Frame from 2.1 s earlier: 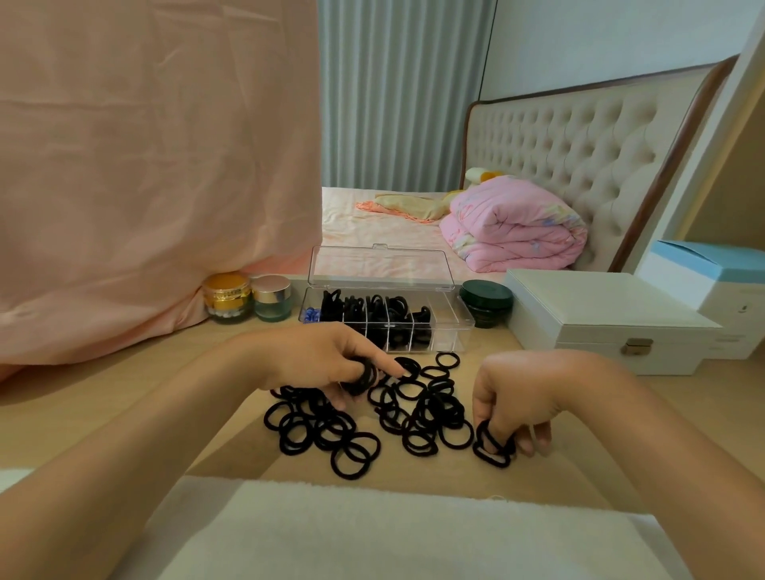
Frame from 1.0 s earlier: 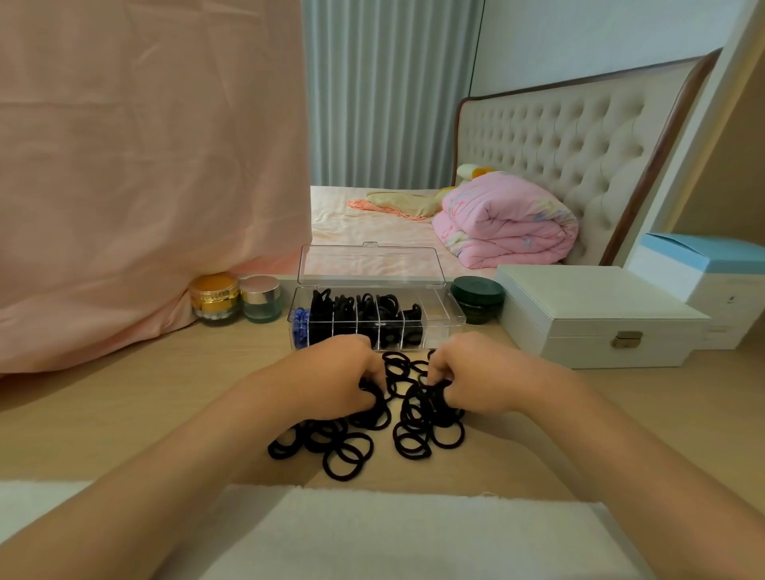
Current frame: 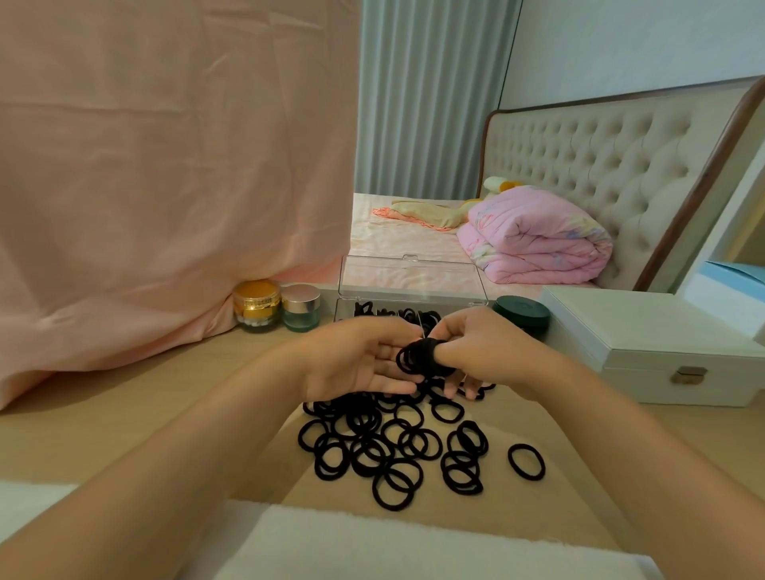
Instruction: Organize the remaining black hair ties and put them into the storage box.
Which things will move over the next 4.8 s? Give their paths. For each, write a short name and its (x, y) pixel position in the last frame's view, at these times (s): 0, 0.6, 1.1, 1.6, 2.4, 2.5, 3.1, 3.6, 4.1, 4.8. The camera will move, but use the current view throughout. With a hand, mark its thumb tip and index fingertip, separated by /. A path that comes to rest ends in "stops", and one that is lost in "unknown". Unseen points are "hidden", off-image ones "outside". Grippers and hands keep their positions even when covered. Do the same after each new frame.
bunch of black hair ties: (421, 358) (408, 353) (440, 300) (459, 294) (422, 315) (416, 321) (422, 330) stops
left hand: (423, 341)/(434, 349) (408, 354)/(417, 345) (445, 296)/(435, 286) (430, 322)/(427, 308) (434, 338)/(428, 316) (425, 339)/(416, 306) (429, 334)/(431, 307) (404, 299)/(416, 276) (415, 331)/(401, 290) (440, 339)/(441, 325)
right hand: (434, 356)/(424, 356) (422, 346)/(419, 335) (447, 295)/(441, 289) (458, 288)/(459, 282) (426, 303)/(424, 301) (422, 305)/(418, 301) (434, 311)/(421, 315) (416, 338)/(417, 310) (410, 342)/(417, 296) (451, 331)/(418, 322)

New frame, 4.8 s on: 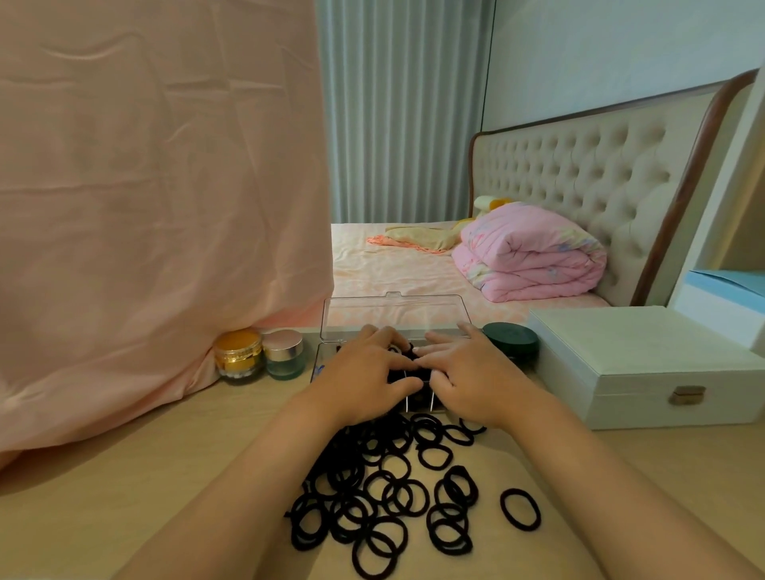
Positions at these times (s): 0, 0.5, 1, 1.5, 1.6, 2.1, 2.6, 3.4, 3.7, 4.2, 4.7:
bunch of black hair ties: hidden hidden hidden hidden hidden hidden (459, 441) (386, 435) (371, 420) (343, 472) (344, 478)
single black hair tie: (520, 509) (520, 509) (520, 509) (520, 509) (520, 509) (498, 499) hidden hidden hidden hidden hidden
left hand: (423, 378)/(424, 362) (423, 375)/(424, 347) (423, 381)/(415, 318) (427, 451)/(439, 406) (428, 482)/(439, 423) (384, 480)/(403, 450) (333, 446)/(357, 420) (314, 452)/(324, 442) (306, 420)/(307, 432) (299, 434)/(301, 446) (302, 463)/(311, 448)
right hand: (433, 369)/(401, 360) (437, 358)/(417, 366) (457, 364)/(425, 333) (462, 441)/(424, 422) (457, 439)/(417, 432) (500, 487)/(480, 476) (457, 436)/(431, 416) (384, 426)/(372, 431) (358, 410)/(349, 414) (341, 463)/(338, 463) (340, 471)/(319, 458)

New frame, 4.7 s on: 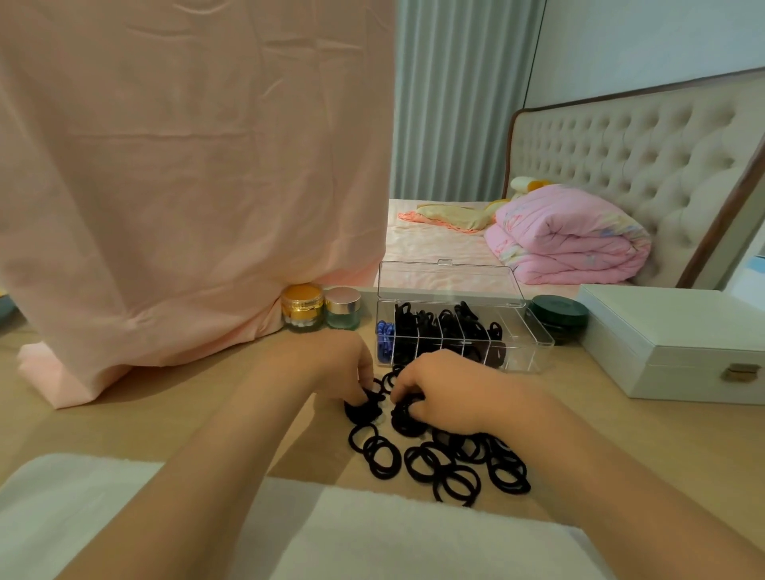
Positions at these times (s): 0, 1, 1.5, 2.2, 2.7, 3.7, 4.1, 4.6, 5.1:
bunch of black hair ties: (408, 415) (420, 356) (445, 337) (533, 294) (515, 325) (513, 333) stops
left hand: (370, 399)/(376, 389) (423, 342)/(434, 353) (442, 335)/(445, 317) (511, 289)/(512, 277) (490, 285)/(495, 288) (531, 340)/(521, 338) (519, 341)/(516, 331) (475, 333)/(484, 332) (463, 477)/(458, 433)
right hand: (405, 409)/(383, 397) (421, 345)/(419, 343) (448, 339)/(438, 324) (522, 291)/(521, 288) (513, 312)/(511, 312) (533, 305)/(520, 302) (525, 315)/(504, 322) (497, 352)/(483, 355) (504, 475)/(514, 453)

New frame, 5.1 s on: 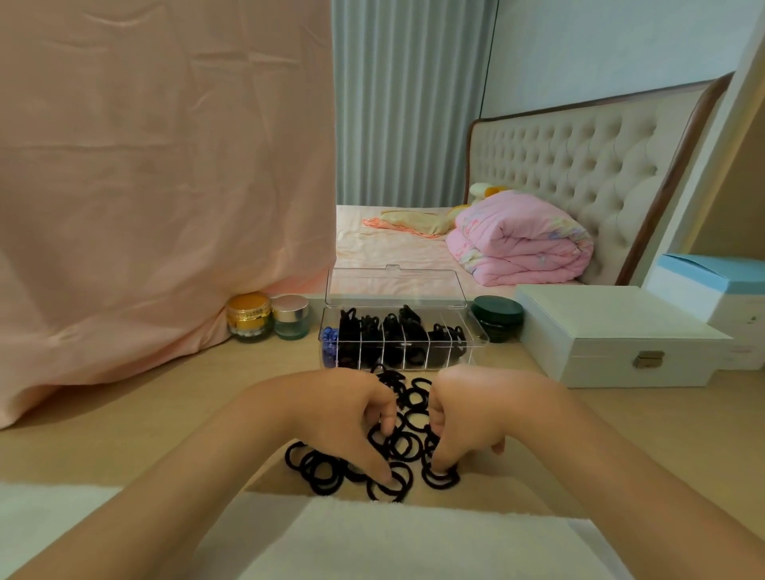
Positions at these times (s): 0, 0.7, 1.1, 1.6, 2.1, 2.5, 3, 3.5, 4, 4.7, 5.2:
bunch of black hair ties: (440, 464) (430, 396) (420, 437) (408, 400) (388, 421) (415, 381) (375, 393) (394, 360) (387, 361) (369, 364) (395, 324)
left hand: (394, 473)/(392, 431) (364, 371)/(367, 379) (327, 466)/(335, 453) (351, 419)/(360, 419) (328, 403)/(343, 399) (351, 382)/(355, 384) (350, 397)/(352, 400) (361, 365)/(362, 367) (401, 369)/(399, 368) (376, 364)/(387, 354) (394, 317)/(393, 310)
right hand: (436, 468)/(447, 446) (435, 398)/(427, 404) (423, 427)/(412, 422) (414, 397)/(382, 396) (389, 415)/(368, 410) (434, 376)/(386, 375) (390, 397)/(354, 369) (389, 365)/(367, 370) (385, 369)/(391, 376) (372, 353)/(375, 345) (398, 330)/(390, 314)

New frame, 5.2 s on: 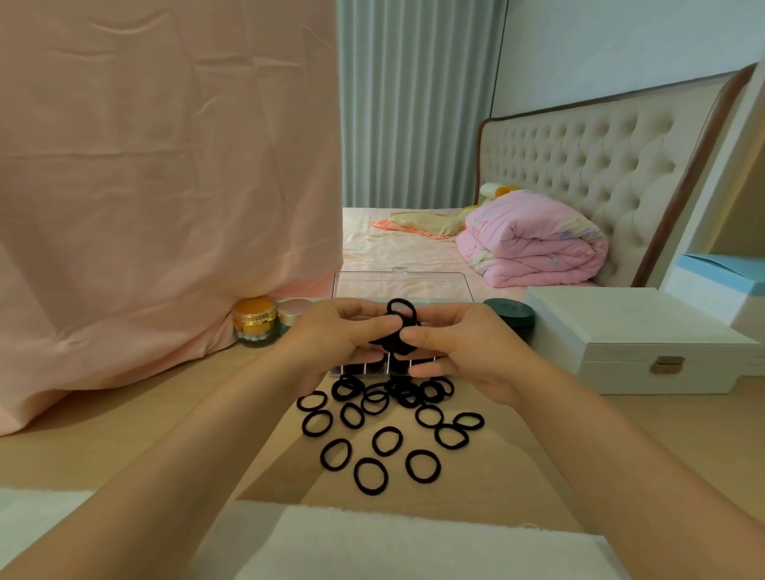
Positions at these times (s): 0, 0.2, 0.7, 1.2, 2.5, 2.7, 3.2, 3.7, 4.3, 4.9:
bunch of black hair ties: (399, 329) (432, 289) (444, 313) (425, 335) (455, 335) (451, 336) (443, 338) stops
left hand: (397, 322)/(397, 315) (434, 283)/(421, 284) (444, 310)/(439, 312) (427, 315)/(431, 307) (440, 329)/(446, 337) (434, 312)/(451, 316) (426, 345)/(431, 315) (422, 322)/(433, 303) (412, 323)/(427, 313) (432, 338)/(435, 328)
right hand: (402, 336)/(394, 319) (441, 293)/(433, 276) (447, 310)/(442, 302) (430, 321)/(423, 324) (468, 306)/(454, 301) (471, 323)/(451, 329) (466, 304)/(448, 298) (429, 326)/(418, 308) (408, 308)/(412, 318) (462, 306)/(462, 307)

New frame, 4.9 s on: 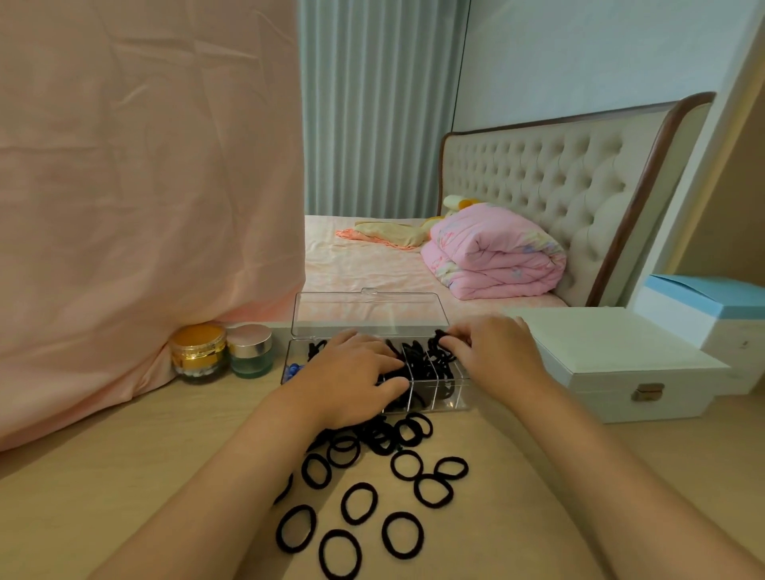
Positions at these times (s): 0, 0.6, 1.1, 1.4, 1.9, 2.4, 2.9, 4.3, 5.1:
bunch of black hair ties: hidden hidden hidden hidden (383, 437) (383, 437) (375, 452) (348, 425) (442, 445)
left hand: (408, 372)/(411, 357) (407, 368)/(411, 346) (420, 369)/(404, 326) (431, 368)/(434, 366) (411, 347)/(413, 320) (360, 367)/(368, 367) (348, 495)/(356, 420) (356, 432)/(356, 436) (358, 439)/(385, 423)
right hand: (440, 333)/(440, 332) (437, 359)/(433, 341) (418, 381)/(425, 350) (421, 388)/(420, 371) (420, 376)/(418, 330) (410, 348)/(391, 352) (381, 463)/(356, 420) (354, 418)/(357, 425) (446, 445)/(431, 427)

